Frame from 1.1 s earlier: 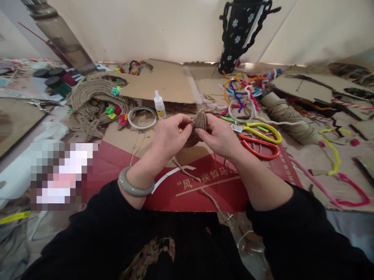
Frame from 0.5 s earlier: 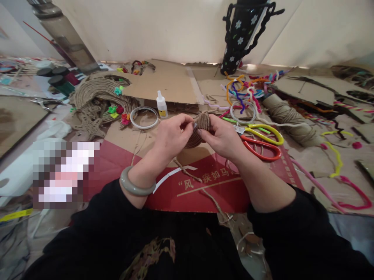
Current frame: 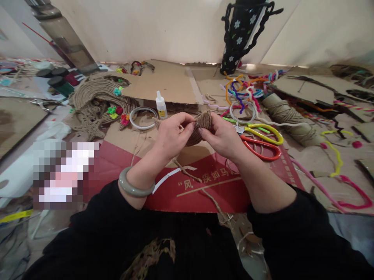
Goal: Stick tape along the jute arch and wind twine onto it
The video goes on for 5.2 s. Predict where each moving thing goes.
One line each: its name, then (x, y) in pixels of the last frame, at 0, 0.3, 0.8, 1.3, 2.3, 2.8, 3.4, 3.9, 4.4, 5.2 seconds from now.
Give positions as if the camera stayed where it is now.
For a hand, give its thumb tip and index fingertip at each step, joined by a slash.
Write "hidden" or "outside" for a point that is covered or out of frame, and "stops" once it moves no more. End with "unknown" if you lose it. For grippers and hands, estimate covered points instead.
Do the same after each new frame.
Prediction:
jute twine arch with white tape: (203, 122) (195, 127) (206, 134) (209, 158) (207, 162) (208, 155) (227, 98) (208, 110) (200, 105) (198, 98)
left hand: (192, 124)/(195, 124) (180, 110)/(173, 97) (183, 110)/(179, 98) (200, 125)/(197, 111) (202, 131)/(201, 117) (196, 124)/(195, 110) (191, 117)/(183, 112) (205, 129)/(200, 128) (203, 125)/(194, 127) (207, 127)/(199, 129)
right hand: (199, 131)/(201, 128) (206, 118)/(209, 116) (257, 102)/(213, 118) (196, 129)/(202, 132) (200, 119)/(206, 131) (203, 114)/(205, 123) (207, 114)/(205, 116) (204, 127)/(206, 128) (200, 129)/(202, 129) (201, 128)/(203, 125)

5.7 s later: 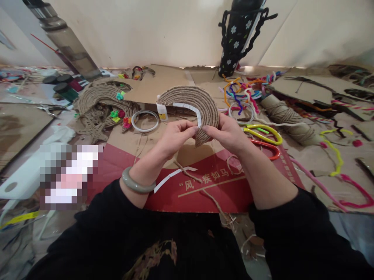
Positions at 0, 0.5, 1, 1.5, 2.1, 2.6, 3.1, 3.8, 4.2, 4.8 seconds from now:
left hand: (202, 128)/(199, 132) (203, 126)/(198, 129) (201, 127)/(197, 129) (198, 127)/(197, 129) (195, 127)/(196, 131) (198, 126)/(197, 130) (198, 127)/(196, 130) (201, 129)/(198, 130) (200, 129)/(197, 129) (200, 125)/(194, 125)

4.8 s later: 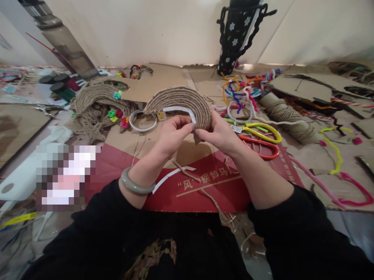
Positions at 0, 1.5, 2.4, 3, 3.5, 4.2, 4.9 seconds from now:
jute twine arch with white tape: (186, 97) (194, 87) (190, 88) (192, 86) (190, 83) (194, 79) (191, 80)
left hand: (197, 124)/(192, 124) (201, 121)/(196, 127) (200, 120)/(195, 125) (202, 121)/(196, 129) (208, 128)/(196, 132) (205, 125)/(199, 129) (203, 123)/(197, 129)
right hand: (194, 131)/(200, 120) (200, 118)/(201, 121) (198, 120)/(201, 125) (198, 120)/(200, 124) (195, 121)/(199, 125) (197, 118)/(200, 123) (195, 124)/(199, 123)

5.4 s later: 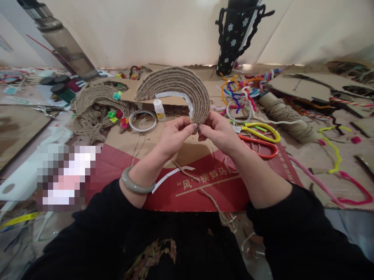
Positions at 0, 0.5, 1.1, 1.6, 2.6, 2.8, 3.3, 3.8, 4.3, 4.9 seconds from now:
jute twine arch with white tape: (186, 82) (187, 82) (194, 87) (193, 93) (194, 102) (191, 105) (191, 105) (193, 102) (192, 104) (197, 108)
left hand: (199, 125)/(196, 129) (199, 125)/(196, 130) (203, 124)/(197, 130) (200, 121)/(194, 126) (199, 120)/(193, 124) (199, 119)/(190, 124) (196, 117)/(190, 122) (192, 112)/(186, 119) (188, 111)/(184, 117) (198, 119)/(192, 125)
right hand: (195, 129)/(197, 122) (196, 126)/(197, 122) (198, 118)/(203, 121) (196, 122)/(199, 122) (195, 127)/(198, 124) (195, 129)/(197, 126) (195, 130)/(197, 128) (196, 126)/(197, 125) (194, 128)/(196, 128) (196, 126)/(199, 127)

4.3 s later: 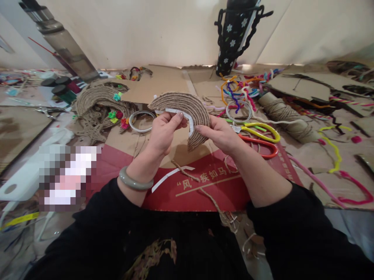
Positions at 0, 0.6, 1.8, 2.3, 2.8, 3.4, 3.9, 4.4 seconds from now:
jute twine arch with white tape: (192, 105) (197, 108) (202, 110) (201, 110) (199, 108) stops
left hand: (187, 111)/(183, 117) (197, 119)/(192, 126) (198, 126)/(193, 130) (193, 126)/(192, 128) (191, 126)/(191, 128) (190, 125)/(190, 125) stops

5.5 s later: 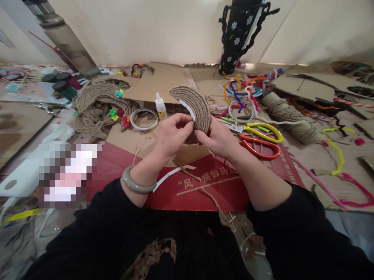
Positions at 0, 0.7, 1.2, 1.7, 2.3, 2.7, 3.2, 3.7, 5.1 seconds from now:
jute twine arch with white tape: (199, 105) (199, 106) (200, 105) (201, 105) (204, 106) (202, 107) (200, 106) (201, 111) (205, 127)
left hand: (192, 123)/(192, 123) (192, 123)/(192, 123) (192, 122)/(192, 123) (193, 121)/(192, 123) (195, 121)/(192, 122) (198, 125)/(194, 124) (199, 119)/(193, 124) (201, 123)/(191, 127) (197, 121)/(193, 123)
right hand: (196, 132)/(196, 126) (196, 132)/(195, 126) (198, 131)/(197, 125) (197, 131)/(198, 126) (197, 130)/(198, 125) (199, 131)/(198, 122) (196, 133)/(198, 124) (194, 129)/(194, 120) (199, 120)/(201, 121)

